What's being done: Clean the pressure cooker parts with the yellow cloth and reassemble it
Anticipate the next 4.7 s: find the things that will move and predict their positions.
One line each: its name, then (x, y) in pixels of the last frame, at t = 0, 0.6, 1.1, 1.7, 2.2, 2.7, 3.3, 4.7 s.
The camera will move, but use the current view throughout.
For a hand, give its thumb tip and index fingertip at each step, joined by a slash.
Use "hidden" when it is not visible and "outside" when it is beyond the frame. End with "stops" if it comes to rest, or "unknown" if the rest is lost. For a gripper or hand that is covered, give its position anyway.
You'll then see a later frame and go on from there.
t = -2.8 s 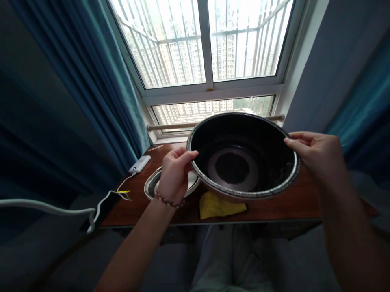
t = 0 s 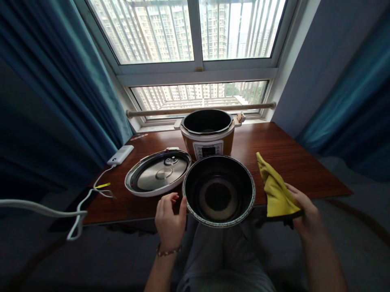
yellow cloth: (277, 193) (238, 201) (243, 197) (225, 167) (213, 164) (238, 195) (222, 234) (194, 187)
left hand: (186, 201)/(181, 198) (217, 227)/(218, 227) (220, 230)/(219, 226) (219, 228)/(218, 226) (219, 227)/(217, 223) (219, 225)/(217, 222) (216, 232)/(222, 218) (191, 203)/(197, 203)
right hand: (285, 193)/(276, 186) (225, 217)/(225, 228) (243, 214)/(242, 216) (232, 172)/(235, 175) (223, 167)/(218, 169) (233, 200)/(243, 198) (223, 212)/(220, 210) (250, 201)/(240, 200)

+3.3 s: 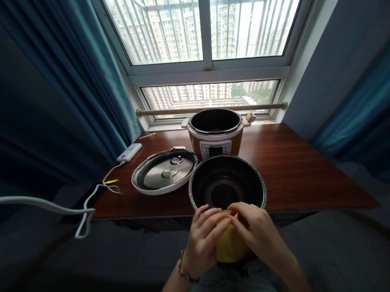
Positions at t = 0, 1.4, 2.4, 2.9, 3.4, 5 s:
yellow cloth: (230, 241) (201, 187) (214, 168) (198, 188) (228, 233) (216, 168)
left hand: (223, 238)/(230, 223) (197, 204)/(203, 205) (205, 172)/(209, 176) (199, 195)/(198, 198) (221, 233)/(236, 226) (194, 192)/(194, 173)
right hand: (231, 216)/(228, 214) (261, 206)/(250, 205) (262, 208)/(250, 206) (262, 209)/(250, 207) (262, 209)/(249, 207) (221, 175)/(216, 172)

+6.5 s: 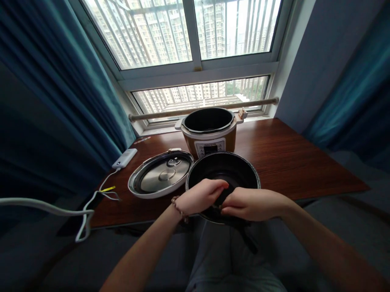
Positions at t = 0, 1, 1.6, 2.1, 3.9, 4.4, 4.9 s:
yellow cloth: (230, 214) (213, 177) (217, 165) (201, 178) hidden hidden (228, 216)
left hand: (223, 188)/(230, 190) (216, 176)/(217, 176) (207, 173)/(217, 171) (210, 202)/(207, 205) (199, 195)/(211, 190) (202, 193)/(210, 189) (202, 194)/(210, 189)
right hand: (226, 212)/(232, 222) (252, 182)/(240, 175) stops

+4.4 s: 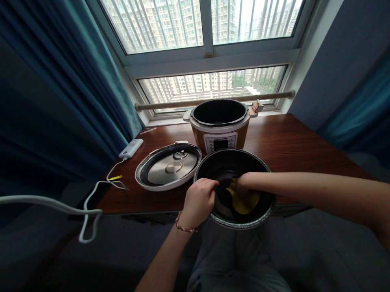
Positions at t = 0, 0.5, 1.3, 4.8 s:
left hand: (212, 190)/(221, 186) (212, 190)/(220, 186) (240, 214)/(240, 221) unknown

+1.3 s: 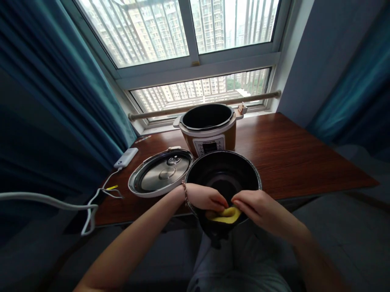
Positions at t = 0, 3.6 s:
right hand: (237, 202)/(233, 208) (242, 194)/(240, 198)

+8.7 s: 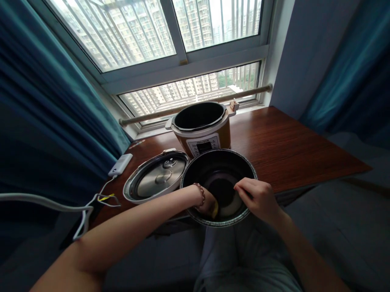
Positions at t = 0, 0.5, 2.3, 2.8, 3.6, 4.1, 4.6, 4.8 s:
yellow cloth: hidden hidden hidden hidden (202, 199) (211, 208) (221, 217) (216, 219)
right hand: (238, 188)/(236, 192) (237, 189)/(236, 193) (237, 188)/(236, 193) (237, 189)/(236, 193) (237, 188)/(236, 193) (237, 188)/(236, 193) (212, 239)/(214, 219) (213, 240)/(214, 222)

